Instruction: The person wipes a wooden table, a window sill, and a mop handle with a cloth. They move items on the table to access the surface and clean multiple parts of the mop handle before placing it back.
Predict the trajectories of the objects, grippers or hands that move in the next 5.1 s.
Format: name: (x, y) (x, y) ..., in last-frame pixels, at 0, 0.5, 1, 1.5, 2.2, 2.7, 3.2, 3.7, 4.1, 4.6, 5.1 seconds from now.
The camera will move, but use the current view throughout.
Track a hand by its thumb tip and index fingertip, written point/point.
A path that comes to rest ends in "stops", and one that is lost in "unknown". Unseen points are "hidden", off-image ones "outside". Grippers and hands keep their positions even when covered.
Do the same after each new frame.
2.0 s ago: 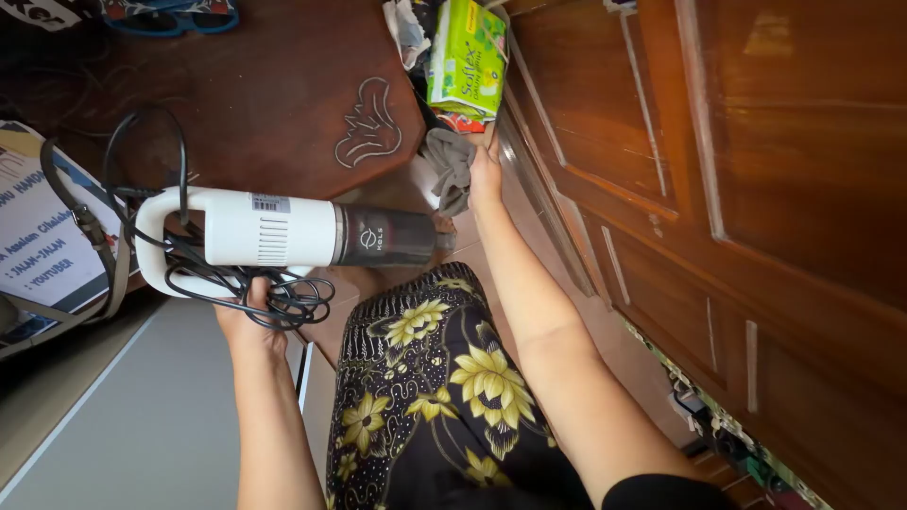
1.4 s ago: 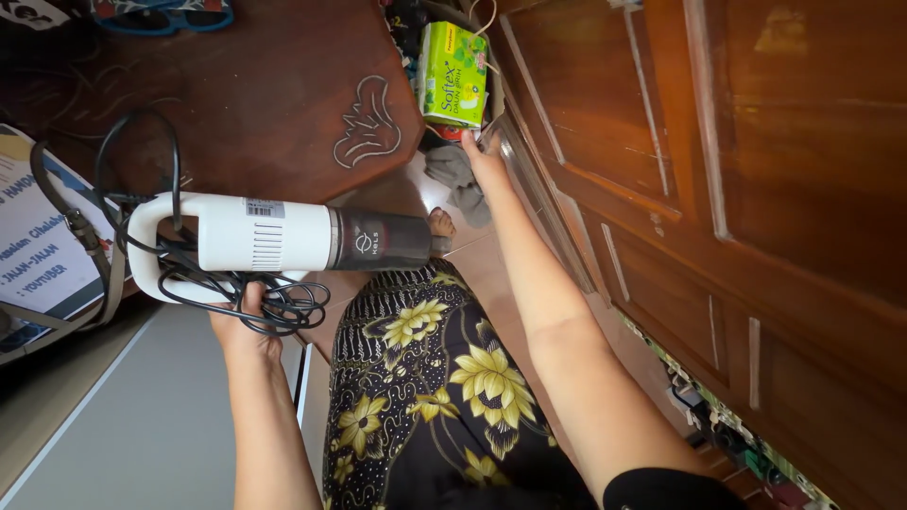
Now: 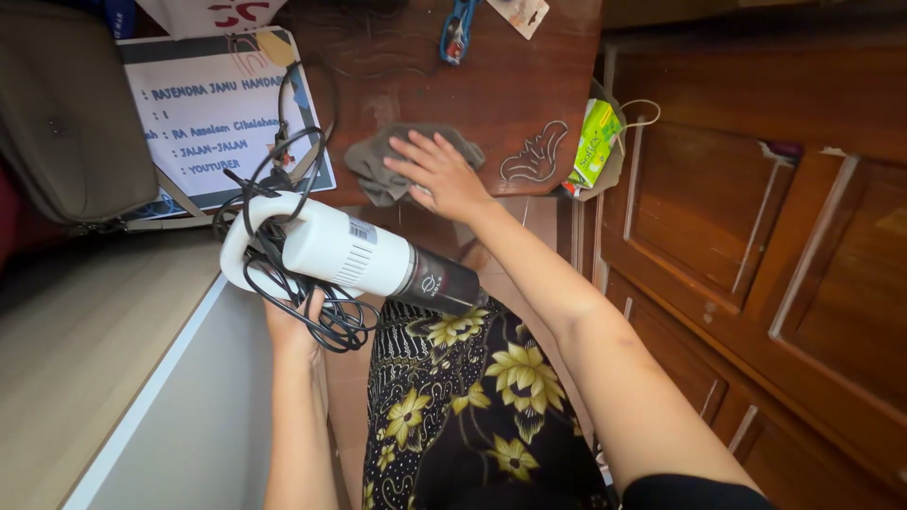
white handheld vacuum cleaner with black cord: (354, 255) (356, 246) (396, 175) (399, 153) (405, 137) (407, 131) (411, 134) (406, 137) (401, 137) (371, 131) (401, 136)
gray cleaning cloth: (390, 163) (391, 159) (534, 42) (551, 80) outside outside outside (529, 69) (518, 110) (417, 112) (491, 176)
blue children's sunglasses: (456, 31) (456, 31) (461, 19) (500, 73) (520, 57) (520, 57) (520, 57) (510, 45) (517, 40) stops
left hand: (320, 290)/(281, 261) (326, 281)/(290, 251) (370, 213)/(335, 185) (370, 187)/(336, 163) (375, 163)/(325, 156) (374, 157)/(325, 150) (377, 151)/(321, 146) (379, 161)/(328, 158) (373, 166)/(325, 156) (373, 162)/(341, 154) (380, 165)/(340, 156)
right hand: (411, 191)/(387, 158) (420, 187)/(395, 157) (481, 49)/(480, 7) (542, 55)/(550, 40) outside outside outside (505, 80)/(534, 31) (502, 79)/(528, 61) (419, 112)/(420, 77) (506, 160)/(503, 158)

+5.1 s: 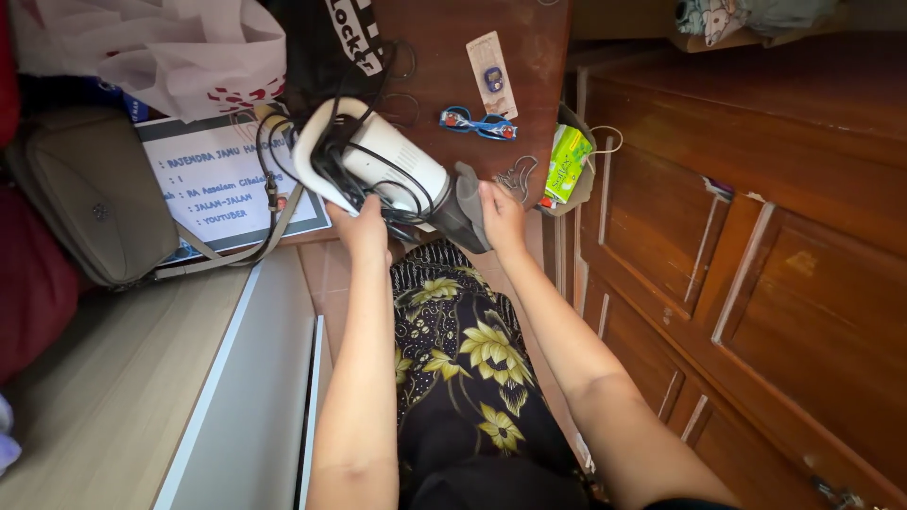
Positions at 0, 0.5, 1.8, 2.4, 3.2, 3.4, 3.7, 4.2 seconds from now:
white handheld vacuum cleaner with black cord: (390, 170) (384, 176) (389, 204) (372, 304) outside (512, 490) outside outside
gray cleaning cloth: (471, 201) (451, 189) (400, 105) (287, 378) outside outside outside outside
left hand: (373, 197)/(337, 189) (369, 218)/(330, 191) (373, 256)/(331, 210) (352, 351)/(287, 299) outside outside outside outside
right hand: (483, 187)/(481, 185) (464, 169)/(460, 175) (402, 105)/(392, 85) (235, 455)/(172, 331) outside outside outside outside/(754, 411)

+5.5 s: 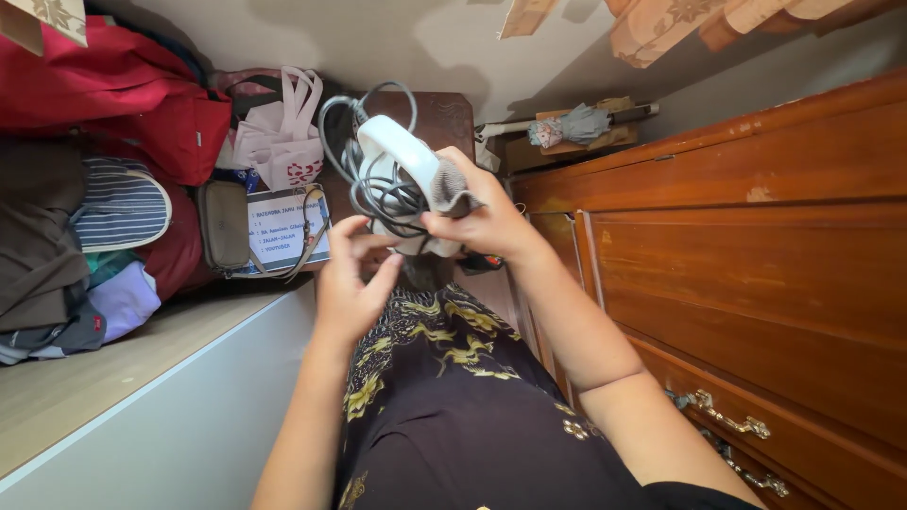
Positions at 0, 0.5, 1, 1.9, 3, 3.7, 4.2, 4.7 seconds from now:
white handheld vacuum cleaner with black cord: (407, 198) (426, 246) (421, 260) (358, 227) (367, 256) (345, 206) (339, 195) (357, 197)
gray cleaning cloth: (451, 191) (490, 220) (462, 239) (414, 164) (416, 193) (403, 191) (402, 182) (422, 175)
left hand: (399, 260)/(365, 224) (415, 291)/(352, 170) (415, 311)/(415, 181) (371, 254)/(344, 155) (328, 275)/(338, 227) (353, 222)/(345, 197) (357, 207)/(338, 194) (352, 193)/(334, 183)
right hand: (424, 220)/(425, 172) (491, 266)/(445, 229) (477, 279)/(434, 249) (413, 273)/(394, 214) (403, 221)/(376, 183) (378, 283)/(373, 220) (388, 292)/(369, 262) (426, 227)/(410, 208)

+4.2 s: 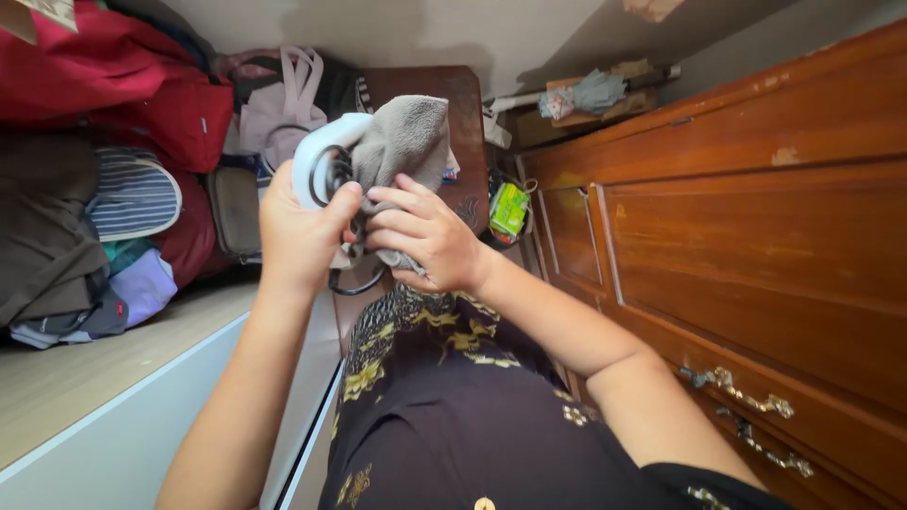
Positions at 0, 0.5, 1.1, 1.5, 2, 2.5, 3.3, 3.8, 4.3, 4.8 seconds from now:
white handheld vacuum cleaner with black cord: (337, 170) (355, 172) (386, 190) (394, 209) (393, 235) (400, 247) (383, 218) (356, 203) (368, 181) (353, 207)
gray cleaning cloth: (404, 156) (424, 148) (472, 163) (454, 131) (409, 179) (479, 200) (420, 261) (415, 237) (439, 250) (453, 239)
left hand: (356, 183)/(337, 169) (349, 168)/(330, 157) (360, 210)/(350, 183) (354, 264)/(349, 233) (366, 300)/(360, 280) (310, 292)/(314, 261) (295, 279)/(300, 276) (309, 269)/(302, 249) (347, 227)/(338, 214) (311, 261)/(306, 239)
right hand: (391, 272)/(370, 241) (429, 203)/(413, 183) (444, 191)/(440, 166) (457, 165)/(449, 149) (420, 190)/(403, 201) (493, 178)/(478, 188) (434, 227)/(436, 221) (441, 224)/(436, 229) (425, 235)/(432, 231) (417, 252)/(424, 241)

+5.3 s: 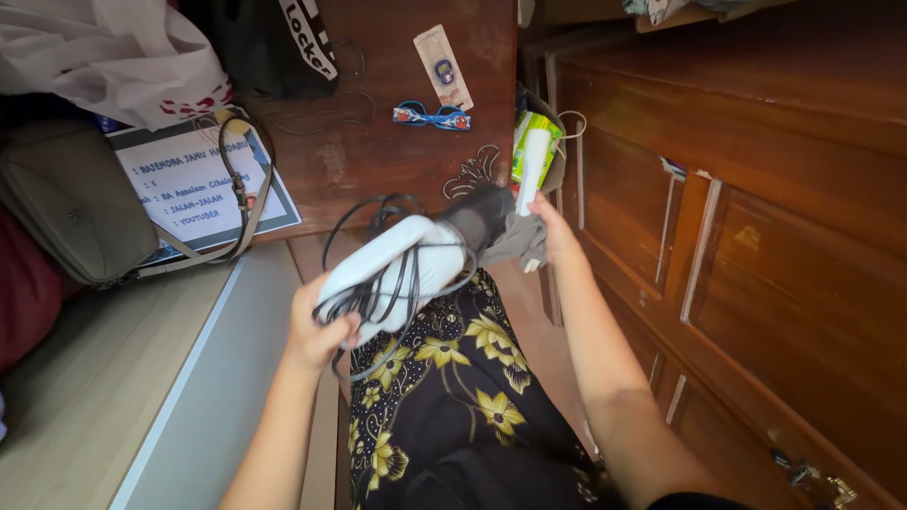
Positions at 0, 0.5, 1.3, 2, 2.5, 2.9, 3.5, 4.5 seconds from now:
white handheld vacuum cleaner with black cord: (414, 265) (399, 202) (381, 163) stops
gray cleaning cloth: (516, 241) (512, 215) (493, 202) (409, 278) (341, 201) (414, 268) (454, 269) (445, 250)
white vacuum nozzle attachment: (531, 170) (533, 147) (537, 131) (365, 216) (351, 242) (345, 243) (358, 242) (376, 225)
left hand: (352, 319)/(360, 282) (312, 195)/(317, 184) (305, 148)/(286, 127) (354, 211)/(383, 190) (330, 240)/(381, 208) (320, 241)/(356, 204) (341, 259)/(387, 224) (382, 233)/(381, 218)
right hand: (533, 206)/(519, 186) (533, 179)/(527, 166) (523, 169)/(521, 151) (399, 257)/(404, 225) (342, 230)/(358, 170) (415, 246)/(423, 212) (366, 257)/(388, 244) (477, 253)/(474, 222)

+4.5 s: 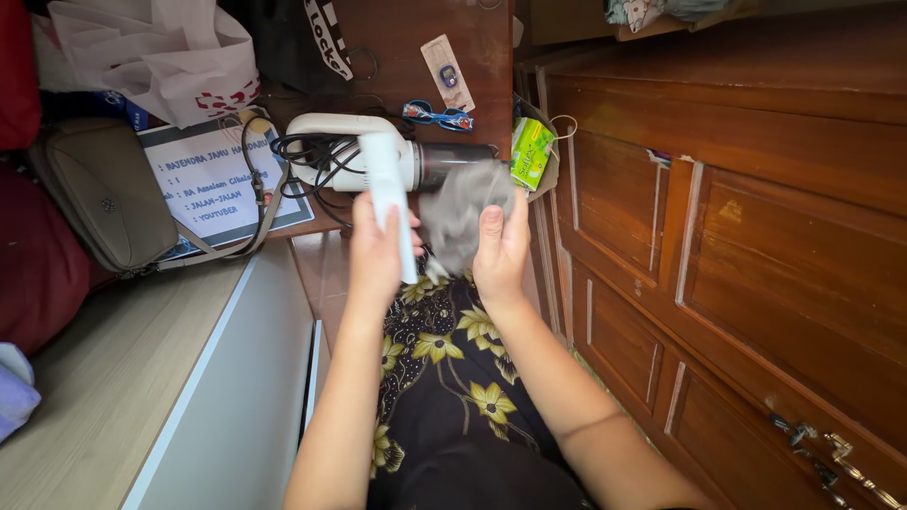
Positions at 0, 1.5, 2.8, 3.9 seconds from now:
gray cleaning cloth: (461, 213) (456, 207) (554, 199) (563, 237)
white vacuum nozzle attachment: (388, 203) (434, 184) (457, 124) (457, 124)
gray bag holding a green Softex pack: (531, 153) (531, 153) (531, 153) (548, 183)
left hand: (395, 208)/(393, 196) (416, 234)/(407, 233) (520, 205)/(518, 193) (530, 126)/(531, 128)
right hand: (492, 212)/(486, 188) (451, 219)/(463, 185) (567, 178)/(578, 176) (572, 220)/(582, 215)

